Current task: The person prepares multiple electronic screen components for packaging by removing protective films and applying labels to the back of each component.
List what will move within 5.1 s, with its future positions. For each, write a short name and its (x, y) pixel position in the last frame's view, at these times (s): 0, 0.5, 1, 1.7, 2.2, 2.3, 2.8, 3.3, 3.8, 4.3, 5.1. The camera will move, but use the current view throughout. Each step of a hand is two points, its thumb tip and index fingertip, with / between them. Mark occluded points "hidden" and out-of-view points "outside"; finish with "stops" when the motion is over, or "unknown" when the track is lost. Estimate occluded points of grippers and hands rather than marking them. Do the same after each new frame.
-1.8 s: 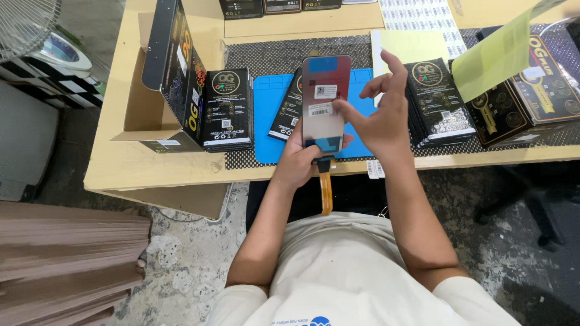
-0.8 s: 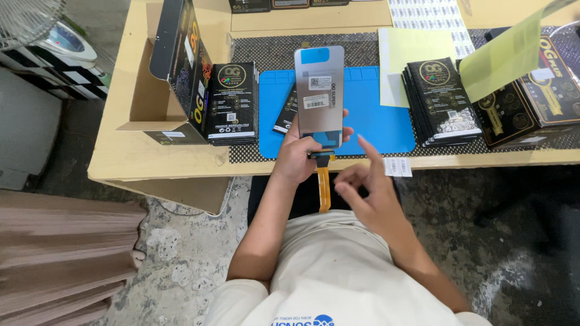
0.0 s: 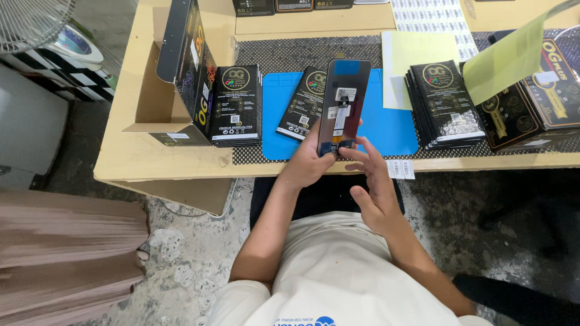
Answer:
phone screen with orange flex cable: (343, 109) (392, 131) (422, 142) (454, 124) (457, 85) (453, 80) (403, 98) hidden hidden hidden hidden
black OG packaging sleeve: (304, 104) (304, 104) (313, 101) (323, 129) (321, 145) (328, 151) (337, 159) (340, 150) (329, 145) (470, 81) (528, 80)
left hand: (337, 153)/(346, 113) (343, 165)/(370, 125) (341, 128)/(328, 98) (334, 150)/(313, 103) (330, 163)/(321, 110) (335, 168)/(327, 114) (357, 174)/(327, 111) (361, 173)/(320, 113) (356, 172)/(292, 109) (400, 154)/(392, 98) (447, 145)/(435, 104)
right hand: (355, 187)/(368, 139) (365, 169)/(386, 132) (400, 161)/(424, 133) (426, 148)/(453, 115) (425, 128)/(442, 92) (422, 125)/(438, 87) (388, 124)/(404, 83) (381, 133)/(367, 109) (333, 195)/(341, 152) (435, 143)/(444, 120) (452, 136)/(479, 114)

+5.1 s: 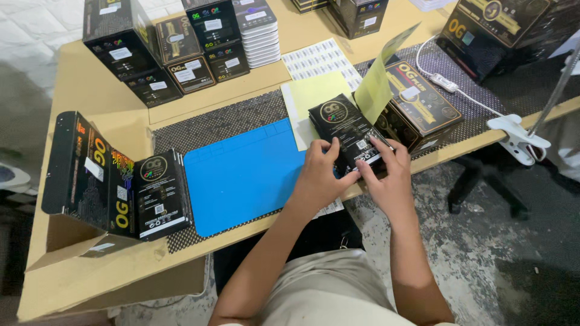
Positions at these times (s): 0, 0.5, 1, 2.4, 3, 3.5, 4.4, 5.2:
black OG packaging sleeve: (349, 131) (325, 142) (240, 199) stops
black OG packaging sleeve: (159, 192) (159, 192) (159, 192) (182, 224) (254, 190) (252, 197) (242, 191) (187, 224)
phone screen with orange flex cable: hidden hidden hidden hidden hidden hidden (347, 149) (273, 149)
left hand: (356, 173)/(336, 139) (355, 172)/(337, 138) (271, 208)/(272, 182) (158, 264)/(150, 260) (242, 216)/(202, 181) (248, 221)/(213, 186) (245, 210)/(220, 183) (255, 213)/(270, 166)
right hand: (358, 162)/(371, 138) (358, 160)/(365, 140) (339, 174)/(337, 151) (204, 214)/(212, 172) (292, 184)/(302, 175) (298, 181)/(296, 178) (377, 153)/(373, 154) (275, 133)/(280, 103)

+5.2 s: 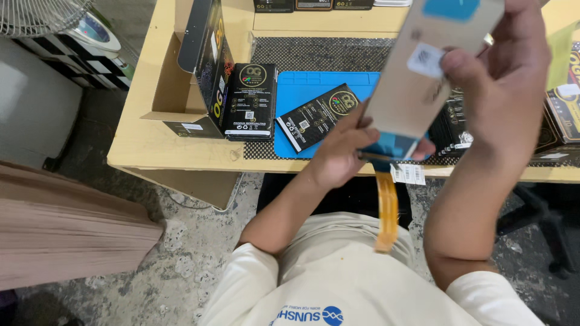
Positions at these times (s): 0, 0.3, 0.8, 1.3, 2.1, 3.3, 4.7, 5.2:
phone screen with orange flex cable: (428, 72) (381, 55) (355, 74) (354, 72) (360, 71) (329, 51) (340, 48) (362, 62)
left hand: (378, 133)/(402, 95) (357, 144)/(364, 70) (349, 164)/(342, 91) (341, 130)/(344, 88) (347, 134)/(348, 88) (319, 106)/(323, 71) (325, 107)/(344, 72) (336, 118)/(352, 83)
right hand: (444, 53)/(469, 18) (392, 127)/(424, 44) (359, 157)/(438, 87) (366, 150)/(430, 93) (358, 150)/(436, 91) (338, 167)/(397, 104) (328, 186)/(328, 171) (355, 148)/(364, 128)

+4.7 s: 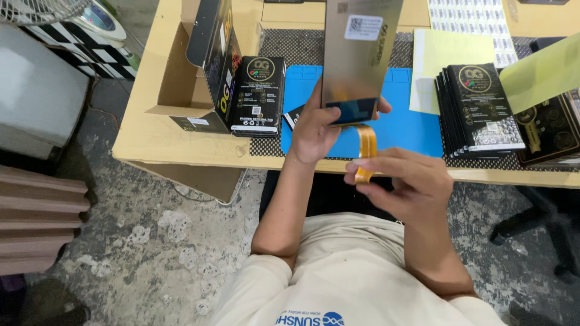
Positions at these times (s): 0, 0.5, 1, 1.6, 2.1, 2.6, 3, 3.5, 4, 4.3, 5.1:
phone screen with orange flex cable: (359, 50) (381, 65) (389, 71) (400, 78) (390, 77) (384, 74) (367, 65) (367, 61) (384, 69) (381, 86) (388, 163)
left hand: (339, 110)/(361, 75) (350, 122)/(367, 85) (381, 150)/(380, 100) (391, 162)/(385, 104) (381, 152)/(375, 104) (380, 152)/(375, 107) (363, 118)/(359, 76) (376, 115)/(360, 75) (379, 136)/(391, 89) (365, 153)/(397, 91) (347, 201)/(356, 200)
right hand: (341, 194)/(341, 179) (370, 156)/(381, 135) (377, 159)/(393, 140) (435, 128)/(419, 115) (412, 125)/(409, 113) (403, 138)/(411, 101) (363, 142)/(392, 75) (372, 138)/(409, 75) (389, 160)/(386, 136) (364, 182)/(359, 154) (402, 202)/(392, 123)

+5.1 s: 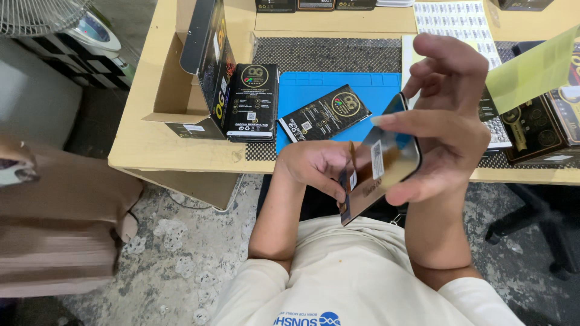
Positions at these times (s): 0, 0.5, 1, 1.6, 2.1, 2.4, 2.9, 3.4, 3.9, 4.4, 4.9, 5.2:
phone screen with orange flex cable: (379, 161) (382, 147) (392, 109) (388, 79) (417, 72) (415, 73) (407, 97) (362, 147) (334, 167) (334, 154) (429, 80) (463, 65)
left hand: (341, 199)/(350, 199) (346, 194)/(375, 177) (361, 169)/(371, 128) (370, 156)/(358, 75) (393, 151)/(395, 105) (396, 158)/(410, 146) (402, 188)/(413, 180) (368, 166)/(375, 152) (310, 151)/(313, 136) (306, 140)/(307, 120) (386, 156)/(392, 141) (387, 122)/(396, 109)
right hand: (393, 197)/(380, 122) (404, 170)/(416, 112) (417, 125)/(415, 95) (370, 118)/(397, 82) (410, 106)/(438, 70) (402, 121)/(429, 74) (395, 145)/(423, 89) (374, 173)/(393, 112) (353, 194)/(353, 125) (348, 182)/(364, 109) (400, 112)/(485, 65) (417, 121)/(509, 74)

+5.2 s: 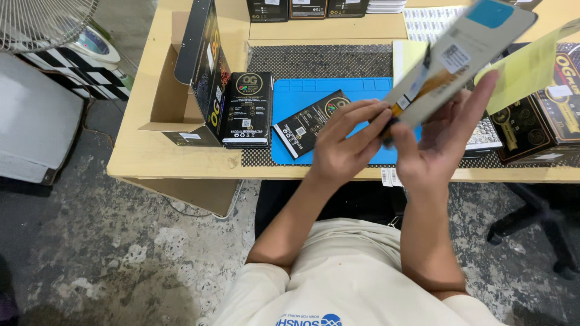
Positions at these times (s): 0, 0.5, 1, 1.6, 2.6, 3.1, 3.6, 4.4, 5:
phone screen with orange flex cable: (449, 68) (408, 48) (402, 51) (385, 54) (380, 95) (373, 100) (372, 103) (376, 107) (369, 114)
clear printed protective film: hidden (408, 48) (402, 51) (377, 76) (369, 140) (368, 148) (362, 150) (361, 157) (368, 120)
left hand: (378, 125)/(386, 112) (366, 120)/(369, 106) (382, 129)/(376, 104) (327, 111)/(316, 85) (307, 111)/(295, 89) (302, 115)/(292, 94) (298, 115)/(288, 96) (299, 120)/(289, 94) (310, 133)/(317, 93)
right hand: (406, 123)/(492, 76) outside/(485, 3) outside/(486, 21) (431, 84)/(435, 90) (434, 147)/(432, 141) (434, 150)/(432, 145) (434, 156)/(431, 155) (435, 167)/(431, 164) (436, 135)/(438, 127)

